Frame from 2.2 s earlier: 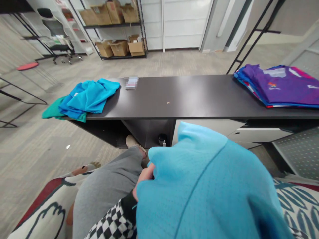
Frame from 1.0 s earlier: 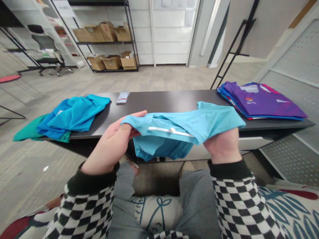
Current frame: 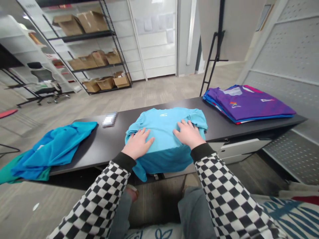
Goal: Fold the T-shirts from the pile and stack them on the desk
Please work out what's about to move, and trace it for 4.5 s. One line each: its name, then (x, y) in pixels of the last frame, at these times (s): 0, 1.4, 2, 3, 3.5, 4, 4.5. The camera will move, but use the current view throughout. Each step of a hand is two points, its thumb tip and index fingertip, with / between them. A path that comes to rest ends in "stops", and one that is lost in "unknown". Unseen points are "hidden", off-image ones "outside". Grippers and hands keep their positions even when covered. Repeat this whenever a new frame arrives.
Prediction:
light blue T-shirt: (164, 139) (157, 140) (156, 140) (156, 140) (158, 139) (155, 142) (153, 144)
left hand: (152, 137)/(149, 130) (139, 126)/(137, 123) (129, 130)/(127, 123) (134, 126)/(129, 123) (154, 117)/(149, 112) (150, 116)/(147, 110) (134, 133)/(133, 126)

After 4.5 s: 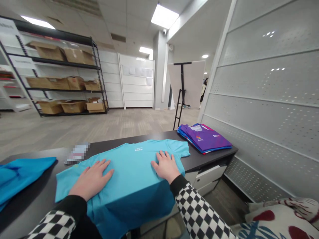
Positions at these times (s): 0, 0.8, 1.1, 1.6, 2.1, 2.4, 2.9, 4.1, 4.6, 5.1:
light blue T-shirt: (134, 183) (129, 183) (127, 183) (132, 180) (126, 183) (126, 184) (127, 183) (130, 183) (128, 183) (132, 180)
left hand: (112, 170)/(110, 162) (105, 171)/(109, 168) (100, 172)/(106, 168) (99, 180)/(103, 173) (90, 185)/(92, 175) (88, 184)/(92, 175) (90, 180)/(92, 171) (85, 178)/(89, 173) (90, 182)/(95, 181) (89, 183)/(94, 177)
right hand: (152, 162)/(156, 154) (127, 152)/(136, 143) unknown

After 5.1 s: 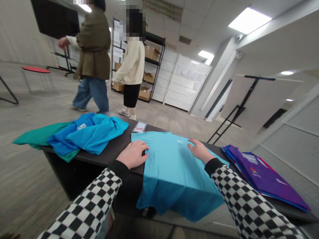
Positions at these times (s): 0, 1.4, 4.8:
light blue T-shirt: (172, 170) (177, 171) (183, 174)
left hand: (147, 153)/(149, 151) (148, 177)/(138, 186) unknown
right hand: (189, 145)/(188, 141) (216, 173)/(214, 168) (196, 154)/(195, 152)

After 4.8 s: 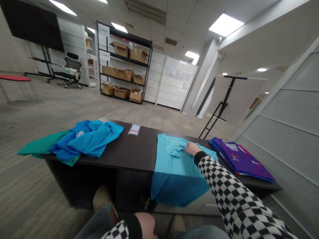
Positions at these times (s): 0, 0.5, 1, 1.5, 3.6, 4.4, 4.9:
light blue T-shirt: (177, 166) (181, 165) (183, 166) (186, 167) (177, 170) (175, 168) (173, 171)
right hand: (186, 147)/(186, 146) (171, 174)/(171, 181) (166, 175)/(165, 181) (171, 174)/(168, 181) (177, 133)/(180, 134) (182, 142)/(180, 140) (174, 151)/(173, 152)

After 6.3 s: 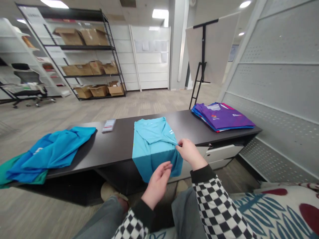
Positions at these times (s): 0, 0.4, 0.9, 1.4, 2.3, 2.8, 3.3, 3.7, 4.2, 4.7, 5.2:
left hand: (172, 168)/(171, 164) (174, 147)/(176, 149) (176, 148)/(175, 159) (176, 150)/(174, 151) (174, 153)/(174, 160) (172, 154)/(172, 157) (173, 151)/(173, 157) (167, 154)/(165, 161) (170, 155)/(166, 159) (168, 158)/(166, 159) (167, 164)/(166, 164)
right hand: (178, 145)/(178, 146) (174, 149)/(173, 150) (179, 139)/(175, 139) stops

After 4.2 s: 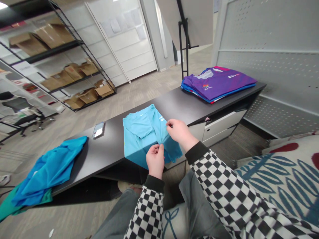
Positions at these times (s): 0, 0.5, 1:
left hand: (163, 143)/(162, 147) (163, 147)/(162, 148) (165, 151)/(165, 151)

